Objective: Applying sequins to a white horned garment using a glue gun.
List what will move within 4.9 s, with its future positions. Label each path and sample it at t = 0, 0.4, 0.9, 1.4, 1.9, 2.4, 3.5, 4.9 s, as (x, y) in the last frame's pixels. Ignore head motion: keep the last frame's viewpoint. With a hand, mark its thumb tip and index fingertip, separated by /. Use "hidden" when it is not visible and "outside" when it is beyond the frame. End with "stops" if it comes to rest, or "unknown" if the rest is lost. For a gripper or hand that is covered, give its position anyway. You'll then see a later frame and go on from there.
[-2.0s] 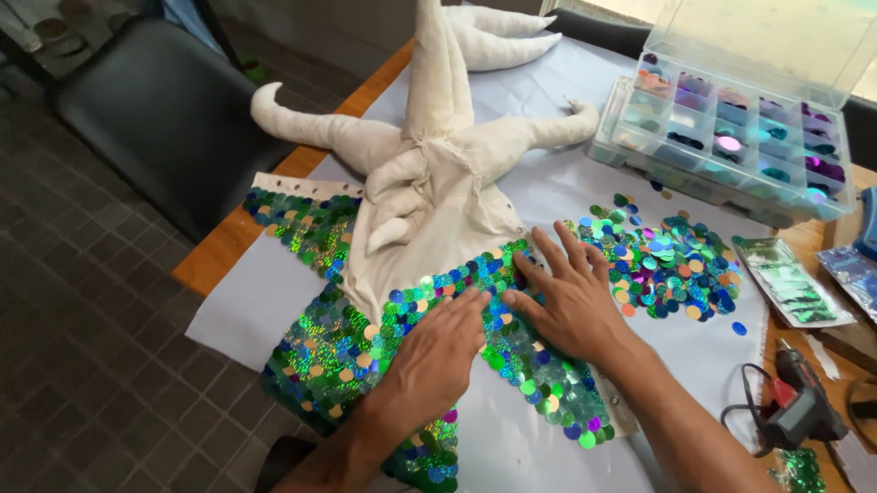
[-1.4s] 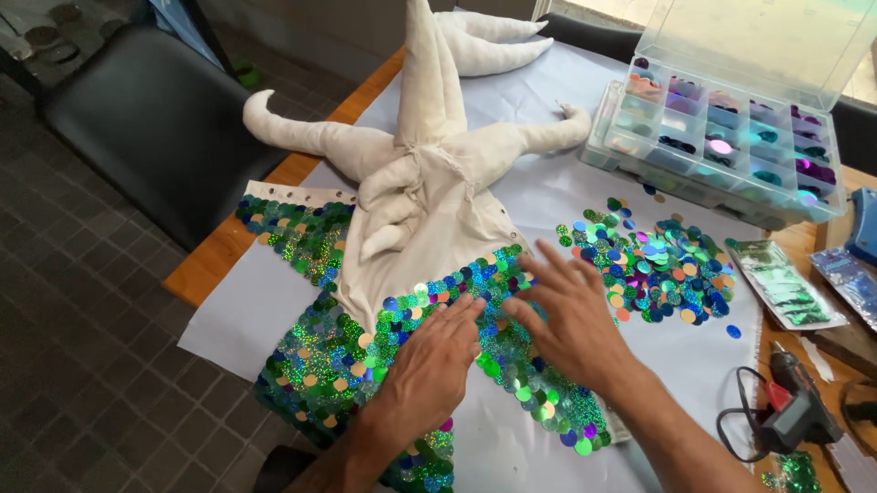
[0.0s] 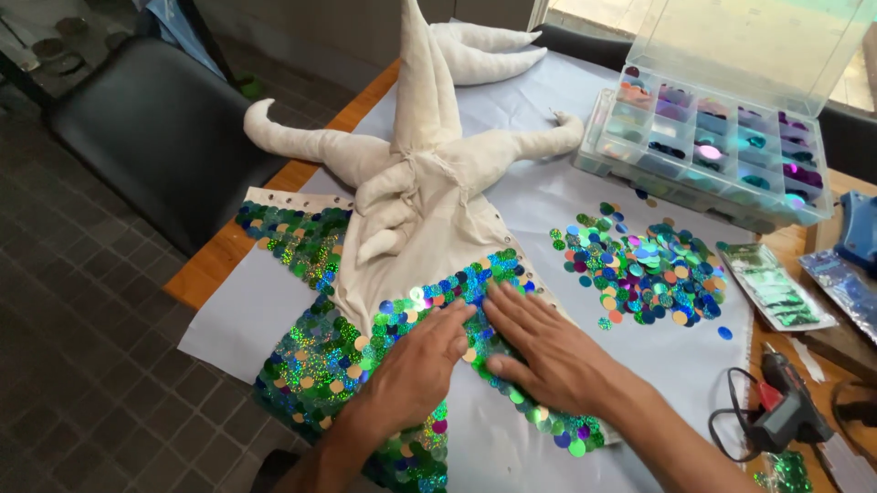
left hand: (465, 339)/(470, 307) (454, 323)/(458, 295) (454, 326)/(457, 296) (454, 327)/(457, 296) (471, 348)/(466, 345) (486, 415)/(507, 431) (508, 454)/(507, 447) (473, 375)/(476, 341)
right hand: (494, 359)/(489, 296) (499, 306)/(503, 253) (520, 281)/(522, 249) (526, 262)/(525, 264) (584, 460)/(591, 462) (510, 435)/(512, 420) (670, 464)/(666, 468) (491, 320)/(493, 271)

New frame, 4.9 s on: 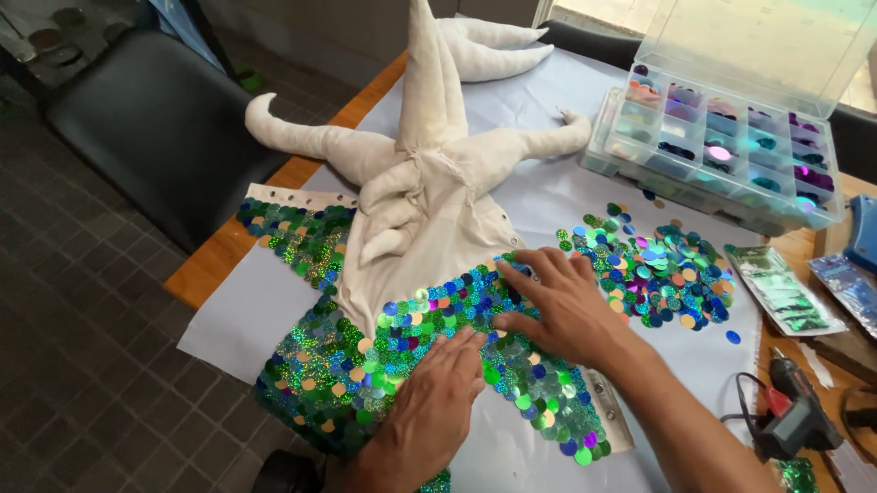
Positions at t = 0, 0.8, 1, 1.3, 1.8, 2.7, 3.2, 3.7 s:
left hand: (480, 382)/(482, 347) (432, 405)/(439, 380) (451, 438)/(455, 422) (438, 436)/(453, 425) (451, 435)/(460, 435) unknown
right hand: (498, 325)/(501, 275) (517, 395)/(509, 383) (485, 375)/(476, 339) (475, 423)/(456, 387) (482, 461)/(478, 445) (532, 415)/(544, 408) (759, 263)/(750, 253) outside/(494, 460)

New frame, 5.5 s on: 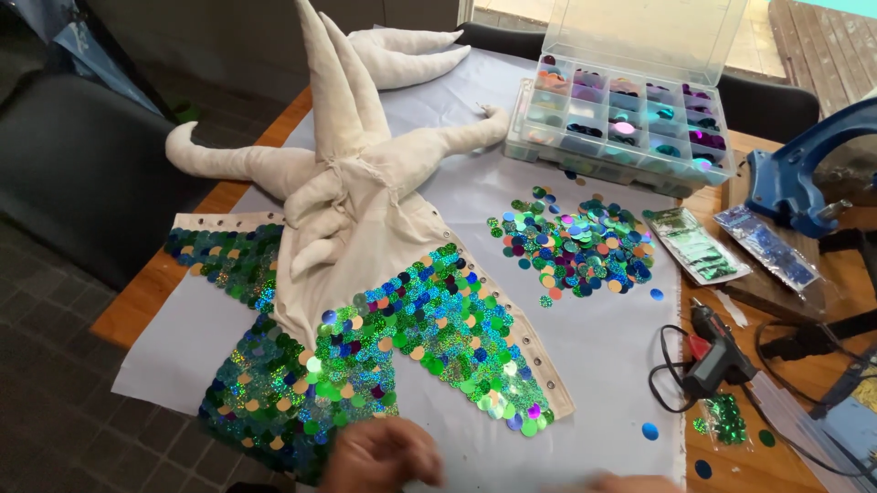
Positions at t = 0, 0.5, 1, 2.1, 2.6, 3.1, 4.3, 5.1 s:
black and red glue gun: (718, 349) (718, 349) (718, 349) (716, 341) (764, 319) (661, 348) (489, 340) (513, 373)

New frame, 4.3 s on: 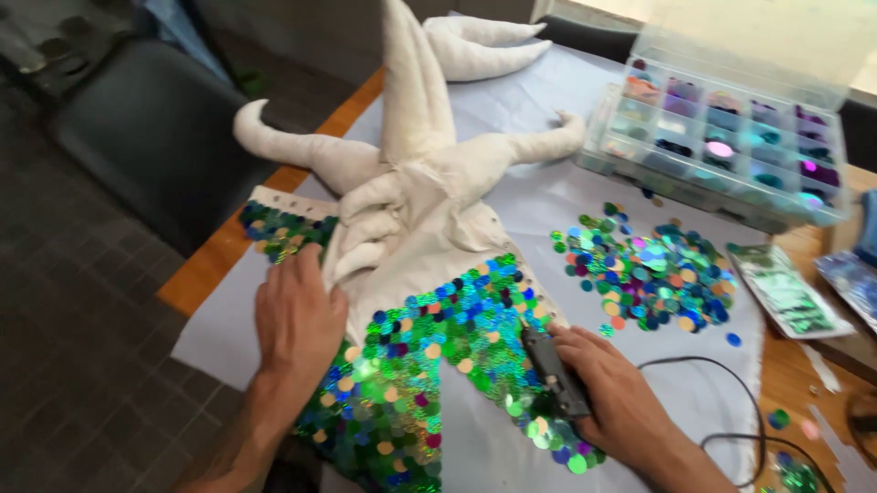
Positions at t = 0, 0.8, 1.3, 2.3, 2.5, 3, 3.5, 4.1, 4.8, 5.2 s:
black and red glue gun: (554, 373) (584, 419) (642, 384) (723, 339) (718, 340) (675, 321) (453, 289) (421, 285) (417, 288) (442, 278)
dark green sequin: hidden hidden hidden hidden (562, 251) (510, 247) (384, 300) (379, 293) (381, 293) (387, 294)
left hand: (341, 291)/(321, 266) (536, 274)/(542, 264) (579, 269)/(580, 269) (556, 252)/(567, 237) (555, 255)/(566, 243) (507, 249)/(504, 240) (377, 303)/(375, 294) (372, 293)/(367, 287) (376, 290)/(371, 288) (378, 294)/(375, 287)
right hand: (585, 406)/(559, 349) (565, 431)/(573, 387) (605, 378)/(625, 358) (674, 336)/(687, 319) (668, 335)/(680, 319) (642, 329)/(642, 314) (442, 299)/(468, 323) (411, 291)/(459, 314) (406, 300)/(472, 321) (436, 273)/(454, 322)

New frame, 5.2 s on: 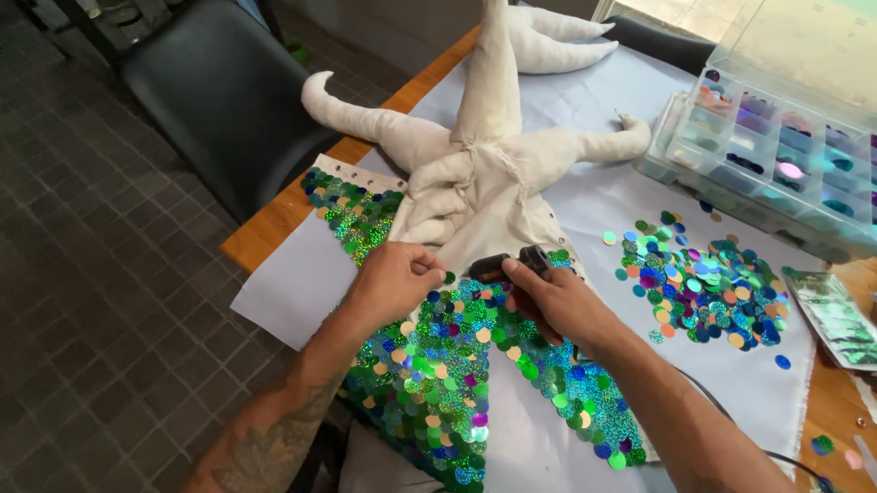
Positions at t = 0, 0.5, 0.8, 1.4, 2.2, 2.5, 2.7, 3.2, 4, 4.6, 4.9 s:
black and red glue gun: (518, 268) (549, 291) (581, 317) (601, 323) (622, 321) (621, 320) (624, 324) (621, 325) (816, 303) outside outside
left hand: (442, 277)/(438, 270) (450, 279)/(443, 278) (455, 295)/(451, 291) (444, 295)/(450, 292) (424, 309)/(456, 293) (420, 309)/(454, 294) (436, 303)/(450, 283) (428, 307)/(457, 296) (627, 240)/(631, 231) (614, 240)/(624, 233) (615, 235)/(619, 230)
right hand: (508, 263)/(518, 314) (544, 287)/(526, 321) (580, 315)/(566, 361) (608, 320)/(583, 366) (635, 317)/(596, 348) (634, 317)/(598, 352) (635, 319)/(599, 352) (634, 320)/(597, 356) (845, 312)/(760, 315) outside/(817, 316) outside/(812, 318)

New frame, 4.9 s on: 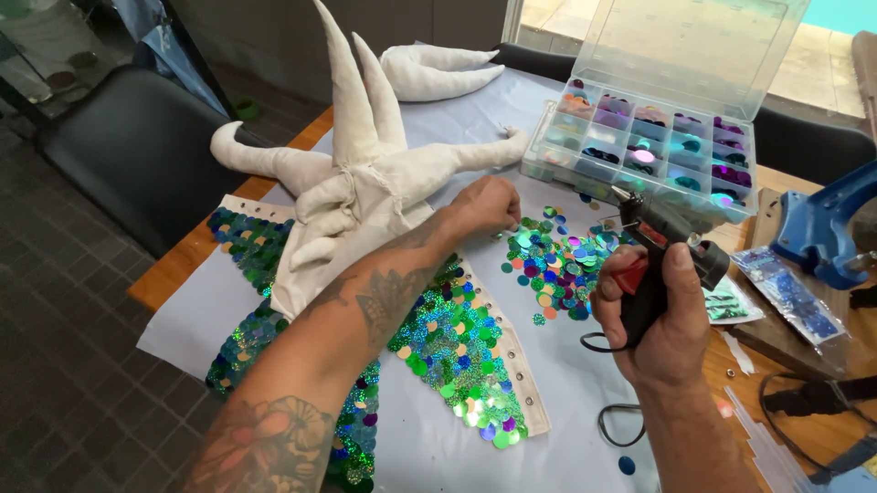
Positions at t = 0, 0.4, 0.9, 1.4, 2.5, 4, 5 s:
black and red glue gun: (665, 244) (549, 268) (375, 275) (367, 273) (375, 273) (435, 295) (434, 295)
dark blue sequin: hidden (414, 236) (325, 292) hidden (336, 293) (340, 300) (345, 297)
left hand: (508, 226)/(511, 220) (408, 232)/(415, 227) (319, 290)/(322, 285) (316, 283)/(317, 281) (331, 287)/(333, 285) (333, 300)/(339, 288) (337, 295)/(339, 291)
right hand: (686, 251)/(617, 267) (557, 273)/(530, 271) (360, 282)/(394, 310) (349, 279)/(389, 308) (360, 281)/(399, 317) (439, 287)/(430, 334) (436, 290)/(431, 336)

